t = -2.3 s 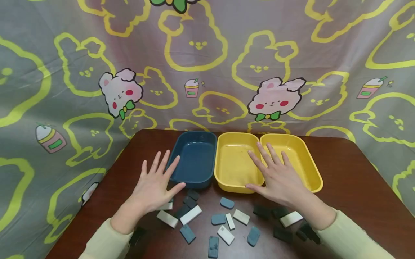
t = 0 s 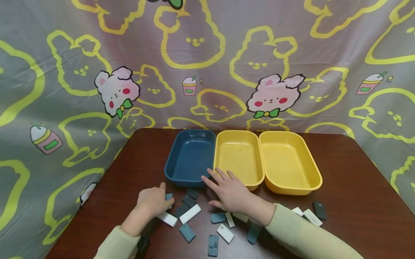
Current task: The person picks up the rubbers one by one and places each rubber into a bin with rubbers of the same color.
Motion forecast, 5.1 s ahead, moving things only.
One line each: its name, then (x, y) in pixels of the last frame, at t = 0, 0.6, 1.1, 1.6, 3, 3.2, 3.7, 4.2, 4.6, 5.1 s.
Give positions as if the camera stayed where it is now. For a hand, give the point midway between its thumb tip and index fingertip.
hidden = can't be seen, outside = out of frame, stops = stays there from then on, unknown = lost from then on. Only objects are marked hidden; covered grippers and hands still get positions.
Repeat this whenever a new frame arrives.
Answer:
blue rubber: (168, 196) (168, 194) (158, 180) (162, 157) hidden hidden hidden (186, 148) stops
left hand: (167, 193) (166, 189) (156, 180) (162, 155) (186, 150) (186, 150) (187, 150) (181, 143) (158, 145) (146, 170)

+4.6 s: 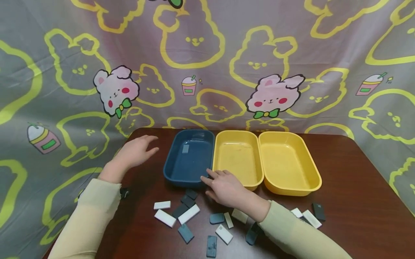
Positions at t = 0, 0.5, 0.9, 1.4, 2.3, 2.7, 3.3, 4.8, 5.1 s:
white rubber: (162, 205) (162, 205) (162, 205) (163, 207) (165, 203) (159, 199) (147, 173) (222, 139) (226, 144)
left hand: (157, 145) (145, 170) (150, 193) (163, 198) (165, 204) (159, 199) (148, 176) (224, 142) (226, 145)

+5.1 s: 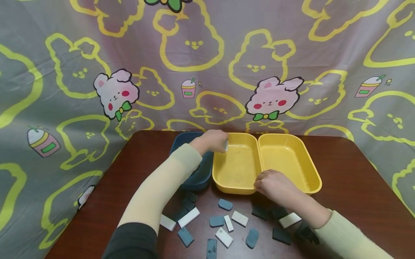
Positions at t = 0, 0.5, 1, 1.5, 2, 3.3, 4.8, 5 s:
left hand: (225, 147) (223, 154) (224, 154) (226, 151) (213, 141) (177, 211) (181, 222) (181, 224)

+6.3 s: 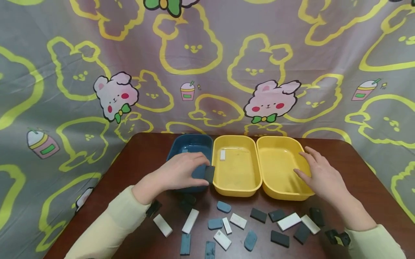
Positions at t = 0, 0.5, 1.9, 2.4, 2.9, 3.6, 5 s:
black rubber: (209, 174) (238, 150) hidden hidden hidden hidden (264, 157)
left hand: (209, 176) (238, 152) (267, 162) (269, 157) (269, 155) (270, 156) (189, 190)
right hand: (298, 164) (310, 168) (314, 180) stops

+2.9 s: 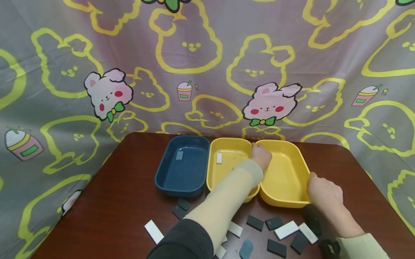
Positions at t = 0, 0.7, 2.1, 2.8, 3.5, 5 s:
left hand: (267, 159) (269, 160) (183, 196) (177, 216) (175, 216) (183, 206)

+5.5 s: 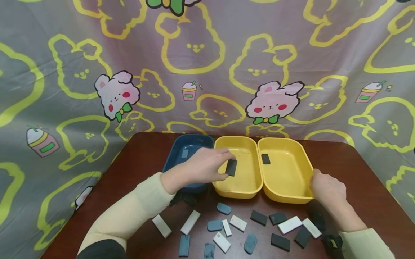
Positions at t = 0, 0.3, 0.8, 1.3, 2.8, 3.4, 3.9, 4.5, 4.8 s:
black rubber: (231, 168) (251, 157) (273, 156) (278, 171) hidden hidden (275, 158) stops
left hand: (231, 170) (252, 159) (272, 158) (280, 166) (279, 157) (278, 158) (274, 144) (251, 141) (230, 164)

